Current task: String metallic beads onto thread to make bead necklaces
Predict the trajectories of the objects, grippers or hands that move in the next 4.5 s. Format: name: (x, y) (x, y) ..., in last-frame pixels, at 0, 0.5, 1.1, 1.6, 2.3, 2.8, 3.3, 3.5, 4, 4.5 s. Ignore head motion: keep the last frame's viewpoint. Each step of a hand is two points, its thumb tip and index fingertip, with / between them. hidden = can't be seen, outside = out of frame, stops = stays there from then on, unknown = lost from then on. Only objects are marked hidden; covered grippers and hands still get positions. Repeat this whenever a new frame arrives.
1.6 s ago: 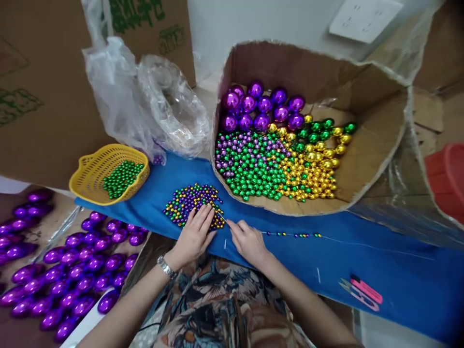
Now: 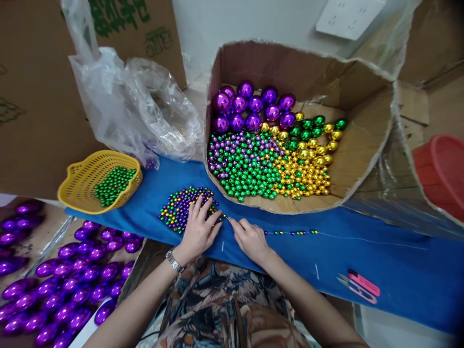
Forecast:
left hand: (218, 223)/(221, 212) (210, 221)/(213, 212) (211, 213)/(214, 204) (212, 212)/(216, 204) (211, 209)/(215, 202) (212, 210)/(216, 204) (207, 226)/(211, 218) (216, 237)/(221, 228) (211, 232)/(215, 224) (212, 221)/(216, 212)
right hand: (236, 230)/(228, 218) (231, 227)/(223, 218) (231, 225)/(224, 215) (232, 223)/(225, 213) (232, 222)/(225, 213) (230, 221)/(223, 211) (235, 229)/(227, 219) (236, 233)/(227, 223) stops

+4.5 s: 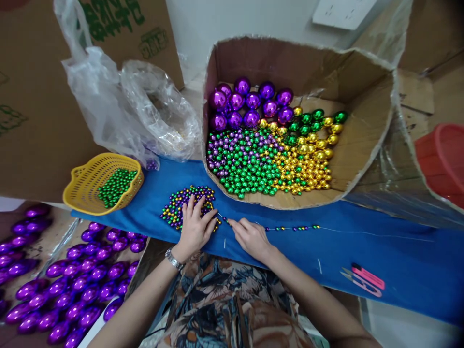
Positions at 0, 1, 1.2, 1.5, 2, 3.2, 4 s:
left hand: (214, 219)/(217, 210) (204, 222)/(206, 217) (207, 223)/(211, 217) (206, 223)/(209, 217) (205, 223)/(207, 216) stops

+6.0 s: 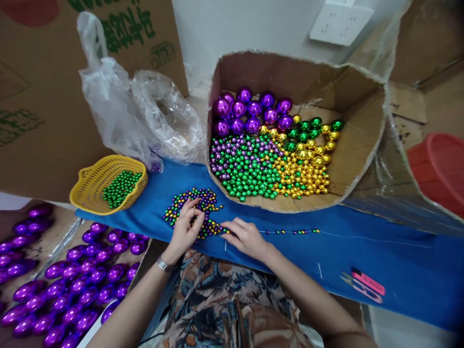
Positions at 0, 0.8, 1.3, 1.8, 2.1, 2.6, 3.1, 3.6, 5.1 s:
beading needle with thread and strung beads: (219, 225) (221, 226) (228, 225) (222, 233) (216, 236) (219, 236) (218, 238) (217, 238) (216, 241)
left hand: (203, 214)/(203, 218) (215, 221)/(213, 217) (213, 230)/(218, 226) (203, 238)/(202, 232) (205, 234)/(203, 232) (202, 238)/(206, 232) stops
right hand: (223, 236)/(221, 226) (229, 241)/(223, 224) (237, 241)/(231, 227) (231, 246)/(224, 234) (225, 246)/(218, 236) (229, 248)/(222, 238) (227, 249)/(221, 239) (227, 248)/(220, 239) (226, 252)/(220, 243)

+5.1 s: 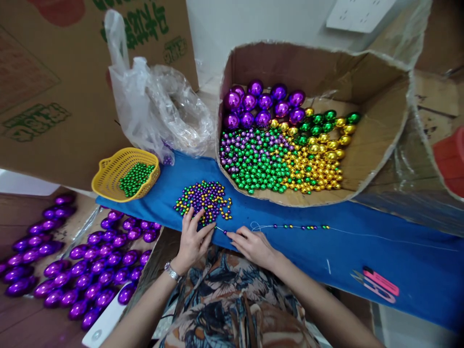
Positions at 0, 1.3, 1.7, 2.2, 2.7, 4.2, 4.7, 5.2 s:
beading needle with thread and strung beads: (225, 232) (224, 233) (226, 232) (223, 230) (235, 235) (242, 242) (236, 235) (235, 233)
left hand: (210, 231)/(216, 224) (211, 233)/(216, 227) (213, 234)/(218, 228) (215, 246)/(216, 235) (219, 235)/(220, 226) (232, 233)/(229, 230) (230, 228)/(225, 222) (227, 222)/(221, 219)
right hand: (234, 243)/(228, 234) (233, 244)/(226, 235) (234, 243)/(227, 234) (234, 243)/(227, 236) (239, 246)/(235, 230) (242, 253)/(238, 234) (240, 248)/(232, 232) (237, 244)/(231, 226)

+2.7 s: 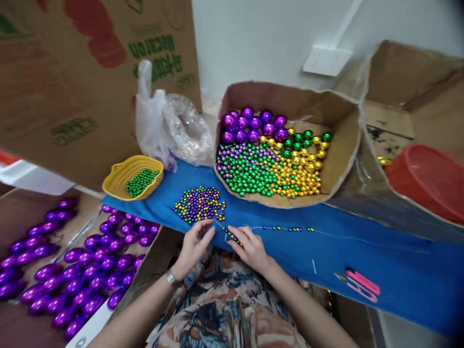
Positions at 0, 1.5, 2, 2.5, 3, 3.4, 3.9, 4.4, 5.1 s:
left hand: (213, 230)/(215, 223) (225, 227)/(222, 227) (223, 223)/(219, 220) (220, 218)/(215, 218) (214, 214)/(210, 212) (214, 219)/(219, 215) (216, 223)/(223, 218) (214, 223)/(218, 219) (216, 223)/(220, 215)

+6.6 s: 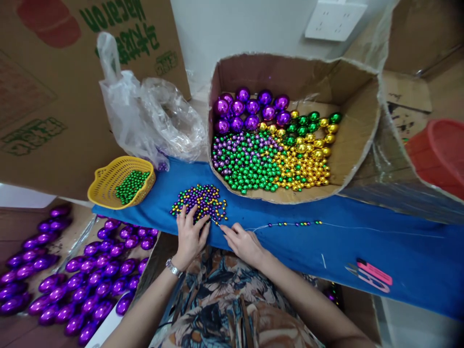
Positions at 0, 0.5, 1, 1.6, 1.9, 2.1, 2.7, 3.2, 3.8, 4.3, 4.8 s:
right hand: (227, 238)/(220, 227) (225, 236)/(218, 224) (233, 240)/(226, 228) (231, 239)/(224, 227) (229, 238)/(223, 226) (229, 238)/(223, 226) (228, 238)/(221, 227) (228, 238)/(221, 227) (226, 236)/(220, 224) (228, 239)/(226, 223) (233, 239)/(230, 221)

